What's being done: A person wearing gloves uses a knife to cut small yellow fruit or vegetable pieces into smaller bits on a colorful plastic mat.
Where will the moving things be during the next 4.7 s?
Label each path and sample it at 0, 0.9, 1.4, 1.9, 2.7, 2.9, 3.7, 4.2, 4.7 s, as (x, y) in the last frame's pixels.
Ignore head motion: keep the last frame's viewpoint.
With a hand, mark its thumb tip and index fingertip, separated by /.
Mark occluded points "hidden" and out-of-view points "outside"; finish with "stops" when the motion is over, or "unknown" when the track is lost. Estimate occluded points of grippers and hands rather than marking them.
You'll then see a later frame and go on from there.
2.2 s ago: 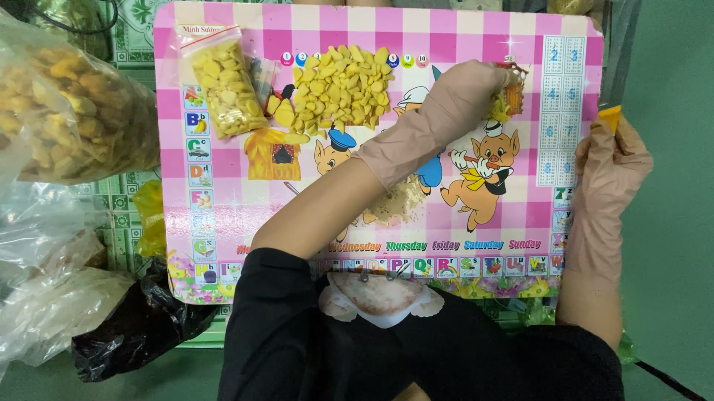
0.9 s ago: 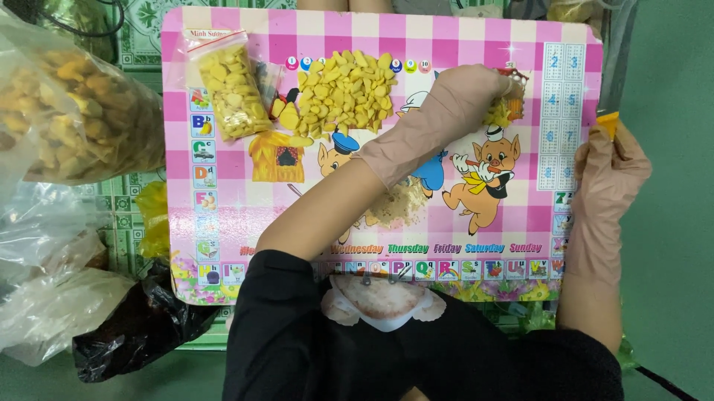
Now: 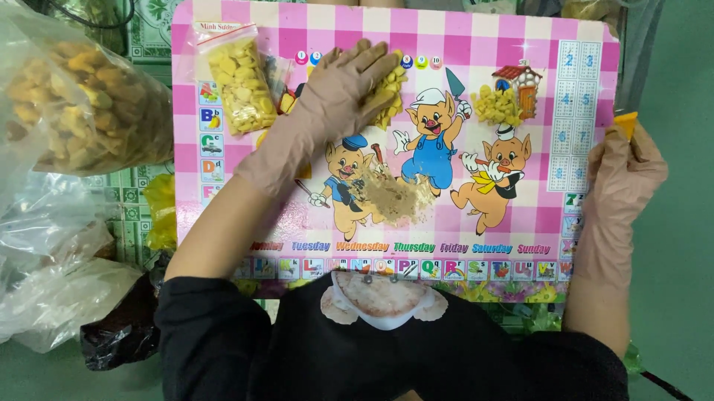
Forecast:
knife with yellow-orange handle: (628, 105) (624, 101) (620, 101) (619, 101) (620, 102) (620, 98) (619, 99) (617, 103) (609, 108)
left hand: (394, 97)/(397, 53) (297, 108)/(311, 83) (262, 115)/(275, 97) (263, 81)/(265, 62) (301, 71)/(290, 57) (316, 79)/(303, 67) (332, 77)/(327, 79) (350, 73)/(346, 76) (388, 203)/(392, 181)
right hand: (616, 131)/(609, 125) (612, 130)/(607, 122) (609, 129)/(602, 126) (608, 130)/(602, 124) (609, 128)/(605, 121) (609, 126)/(605, 118) (607, 126)/(603, 120) (606, 129)/(601, 124) (595, 135)/(594, 121)

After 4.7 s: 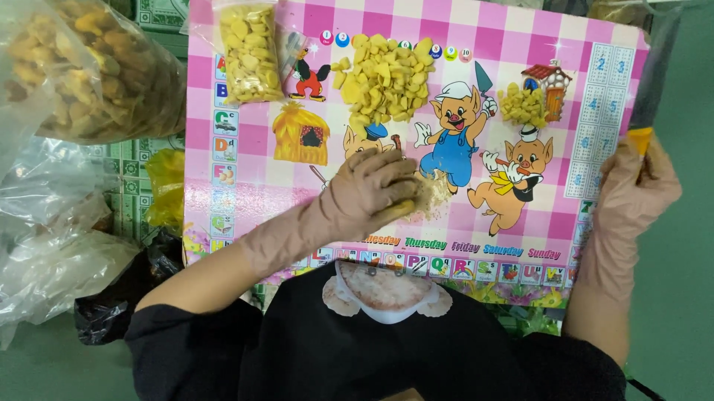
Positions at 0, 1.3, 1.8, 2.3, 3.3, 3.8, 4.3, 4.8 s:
knife with yellow-orange handle: (644, 118) (447, 196) (448, 197) (448, 195) (464, 199) (458, 198) (460, 197) (491, 194)
left hand: (410, 201)/(416, 178) (404, 182)/(409, 159) (402, 184)/(411, 161) (421, 208)/(421, 183) (417, 218)/(422, 169) (423, 222)/(426, 157) (423, 216)/(429, 157) (421, 206)/(431, 182)
right hand: (626, 145)/(625, 130) (470, 199)/(471, 177) (473, 199)/(476, 179) (466, 197)/(460, 181) (494, 211)/(486, 189) (495, 207)/(479, 185) (499, 207)/(480, 182) (529, 196)/(522, 187)

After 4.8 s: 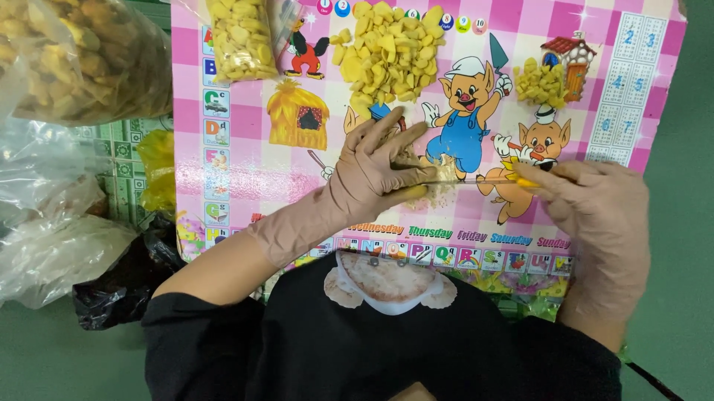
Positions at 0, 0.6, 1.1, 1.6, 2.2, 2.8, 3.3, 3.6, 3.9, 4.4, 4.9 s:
knife with yellow-orange handle: (498, 182) (489, 193) (477, 189) (458, 186) (447, 197) (445, 198) (445, 196) (444, 195) (452, 200) (481, 213) (562, 123)
small yellow slice: (419, 184) (413, 182) (408, 182) (409, 183) (407, 185) (405, 187) (407, 192) (409, 194) (406, 195) (405, 195) hidden
left hand: (424, 196)/(436, 171) (420, 208)/(427, 167) (420, 214)/(408, 167) (421, 216)/(419, 152) (418, 208)/(412, 147) (420, 209)/(415, 127) (420, 206)/(417, 128) (418, 199)/(418, 182) (412, 199)/(417, 184) (406, 200)/(417, 183) (410, 183)/(413, 178)
right hand: (538, 184)/(532, 175) (523, 207)/(510, 175) (507, 195)/(501, 175) (479, 181)/(472, 169) (475, 198)/(464, 186) (475, 200)/(462, 187) (470, 201)/(460, 186) (469, 202)/(472, 187) (480, 212)/(472, 192) (548, 268)/(509, 210) (572, 162)/(586, 111)

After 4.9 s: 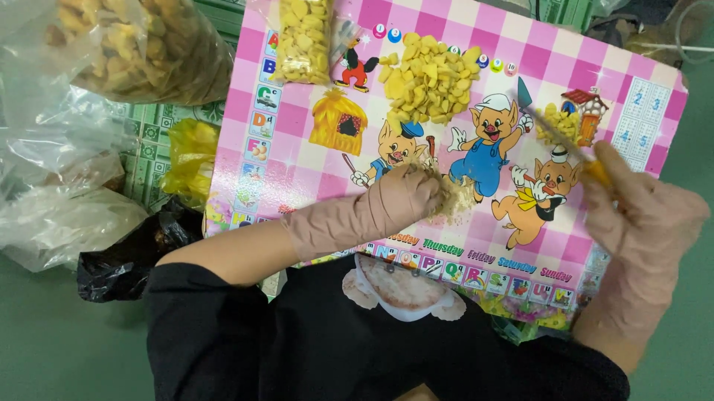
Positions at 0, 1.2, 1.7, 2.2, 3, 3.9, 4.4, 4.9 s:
knife with yellow-orange handle: (578, 156) (660, 106) (645, 104) (644, 105) (638, 105) (639, 103) (624, 85) (620, 85)
left hand: (432, 196)/(436, 191) (533, 136)/(535, 138) (555, 122)/(554, 123) (545, 125)/(563, 125) (580, 100)/(546, 99) (401, 89)/(422, 73) (391, 58)/(397, 32) (390, 61)/(392, 25)
right hand: (585, 190)/(600, 149) (644, 135)/(667, 102) (635, 126)/(656, 103) (631, 129)/(655, 104) (625, 128)/(649, 102) (624, 127)/(645, 101) (613, 104)/(627, 79) (608, 107)/(607, 95)

